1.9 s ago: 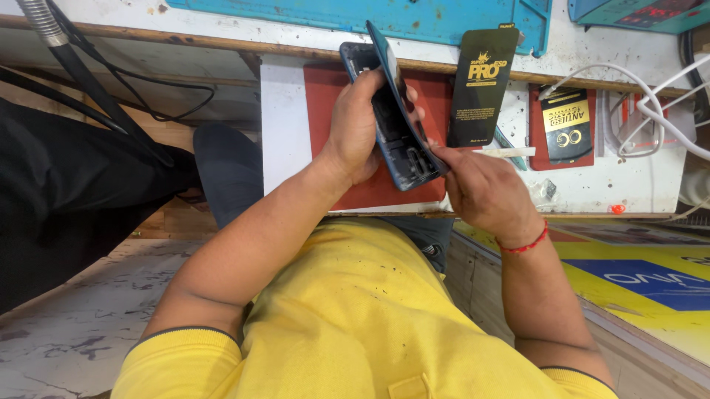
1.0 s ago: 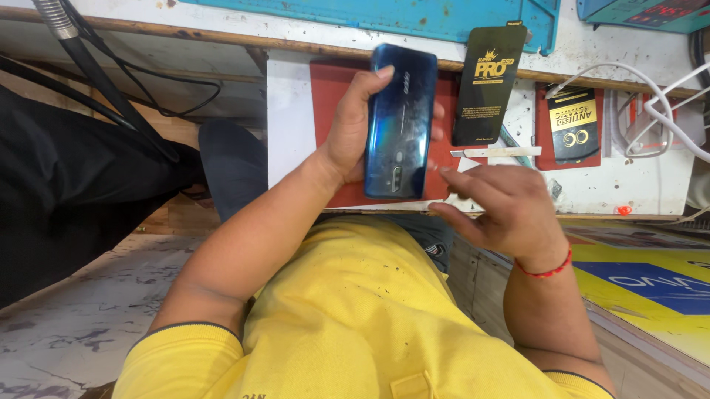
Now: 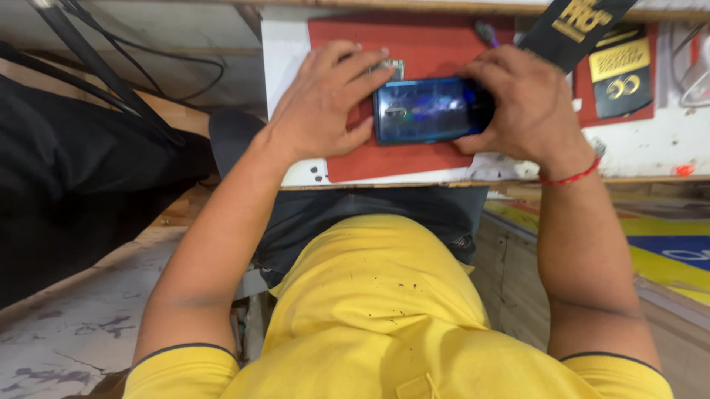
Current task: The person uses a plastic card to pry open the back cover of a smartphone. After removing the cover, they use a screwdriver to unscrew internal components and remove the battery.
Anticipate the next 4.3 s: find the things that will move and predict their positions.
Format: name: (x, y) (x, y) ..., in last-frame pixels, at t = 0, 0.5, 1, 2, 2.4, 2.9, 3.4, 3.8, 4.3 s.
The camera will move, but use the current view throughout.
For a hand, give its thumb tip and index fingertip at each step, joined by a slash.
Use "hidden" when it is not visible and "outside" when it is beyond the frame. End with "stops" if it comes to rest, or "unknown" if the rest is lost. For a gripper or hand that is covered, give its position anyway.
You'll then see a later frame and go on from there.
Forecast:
smartphone body: (435, 112) (414, 93) (417, 106) (406, 102) stops
blue phone back cover: (435, 110) (414, 90) (424, 74) (413, 75) (409, 75) stops
black plastic card with gold PRO logo: (574, 27) (547, 35) stops
small green circuit board: (385, 70) (315, 63) (301, 53) stops
left hand: (362, 115)/(385, 71) (334, 95)/(328, 46) (373, 113)/(366, 74) (371, 117)/(358, 76) (369, 115)/(356, 75) (366, 114)/(354, 75) stops
right hand: (460, 131)/(464, 74) (444, 115)/(439, 52) (461, 98)/(465, 43) (409, 153)/(425, 123) (405, 151)/(414, 117) (389, 143)/(389, 108) (407, 123)/(416, 103) (391, 118)/(387, 114) (383, 113)/(391, 117)

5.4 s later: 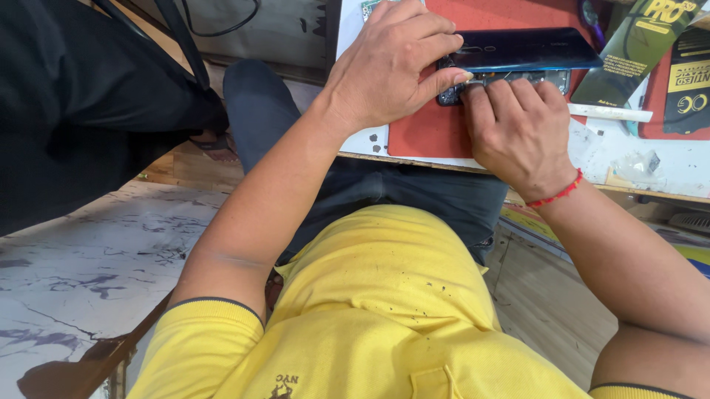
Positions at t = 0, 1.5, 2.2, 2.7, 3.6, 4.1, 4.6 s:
smartphone body: (503, 83) (503, 83) (511, 62) (500, 49) (515, 33) stops
blue phone back cover: (521, 50) outside outside stops
black plastic card with gold PRO logo: (639, 47) (639, 47) (638, 72) (665, 69) stops
left hand: (458, 81)/(455, 46) outside (465, 105)/(478, 37) (436, 116)/(436, 77) (211, 340)/(189, 349) unknown
right hand: (474, 98)/(477, 97) (537, 103)/(581, 82) (611, 125)/(650, 85) (513, 108)/(514, 59) (485, 31)/outside (97, 98)/(10, 37) (259, 67)/(218, 24)

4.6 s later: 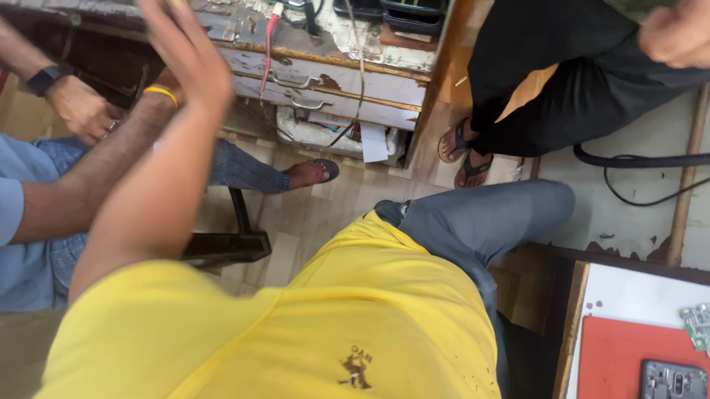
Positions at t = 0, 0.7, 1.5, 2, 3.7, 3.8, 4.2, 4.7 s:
yellow and black screwdriver: (177, 4) outside outside outside hidden hidden outside outside
left hand: (222, 31)/outside outside (619, 388)/(660, 381) (620, 391)/(658, 381) (606, 381)/(646, 374) (605, 380)/(646, 374) (608, 384)/(648, 377) (611, 384)/(650, 377)
right hand: (631, 216)/(684, 198) outside outside outside unknown

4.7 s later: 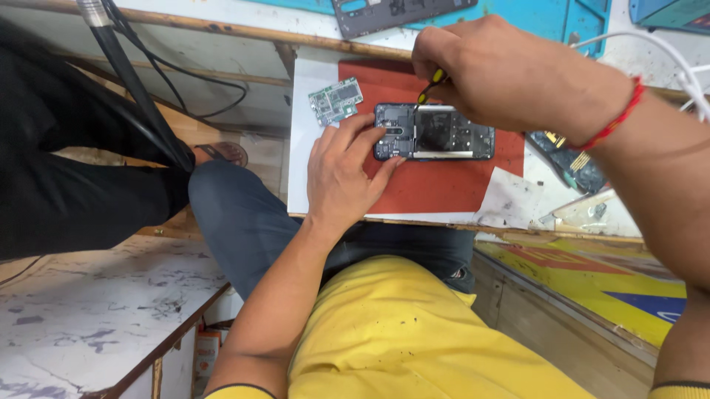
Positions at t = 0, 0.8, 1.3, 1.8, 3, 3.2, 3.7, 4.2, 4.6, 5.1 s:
yellow and black screwdriver: (435, 80) (440, 82) (463, 80) (461, 120) (433, 61) (427, 70) (416, 71) (403, 69) (394, 82) (395, 72)
right hand: (434, 91)/(437, 64) (431, 89)/(439, 61) (454, 85)/(475, 64) (470, 116)/(491, 105) (426, 65)/(481, 45) (415, 69)/(462, 53) (405, 78)/(418, 46) (401, 84)/(401, 68) (393, 76)/(395, 60) (394, 70)/(399, 57)

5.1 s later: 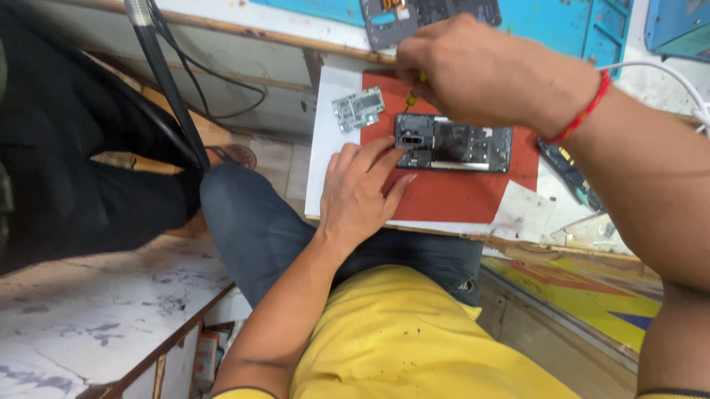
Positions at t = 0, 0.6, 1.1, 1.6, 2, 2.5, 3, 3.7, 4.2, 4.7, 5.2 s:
yellow and black screwdriver: (418, 84) (416, 86) (419, 81) (421, 79) (421, 84) (442, 85) (462, 108) stops
left hand: (408, 181)/(400, 151) (410, 180)/(401, 150) (410, 181)/(401, 151) (410, 181)/(401, 151) (409, 181)/(399, 151) (409, 182)/(401, 152) (407, 152)/(391, 129) (407, 155)/(390, 136) (406, 156)/(389, 136) (406, 154)/(389, 134) (400, 148)/(388, 132)
right hand: (418, 82)/(423, 70) (416, 84)/(417, 73) (415, 88)/(416, 74) (415, 92)/(414, 69) (411, 90)/(416, 71) (436, 89)/(445, 74) (470, 103)/(486, 101) (462, 105)/(480, 104) (461, 105)/(483, 103) stops

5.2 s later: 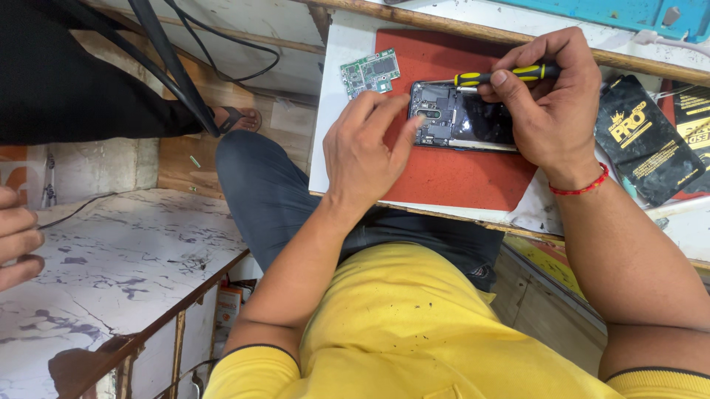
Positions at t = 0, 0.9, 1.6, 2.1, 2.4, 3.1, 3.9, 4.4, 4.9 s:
yellow and black screwdriver: (494, 76) (490, 77) (492, 77) (479, 92) (568, 32) (500, 74) (472, 102) (484, 86) (448, 106)
left hand: (419, 121)/(406, 102) (420, 127)/(402, 101) (422, 127)/(404, 103) (408, 112)/(399, 102) (423, 21)/(416, 8) (420, 148)/(405, 112) (422, 147)/(406, 108) stops
right hand: (500, 70)/(527, 63) (492, 67)/(516, 66) (495, 69)/(521, 65) (483, 85)/(509, 77) (570, 46)/(614, 33) (489, 72)/(558, 56) (462, 107)/(500, 96) (464, 95)/(488, 60) (450, 114)/(461, 81)

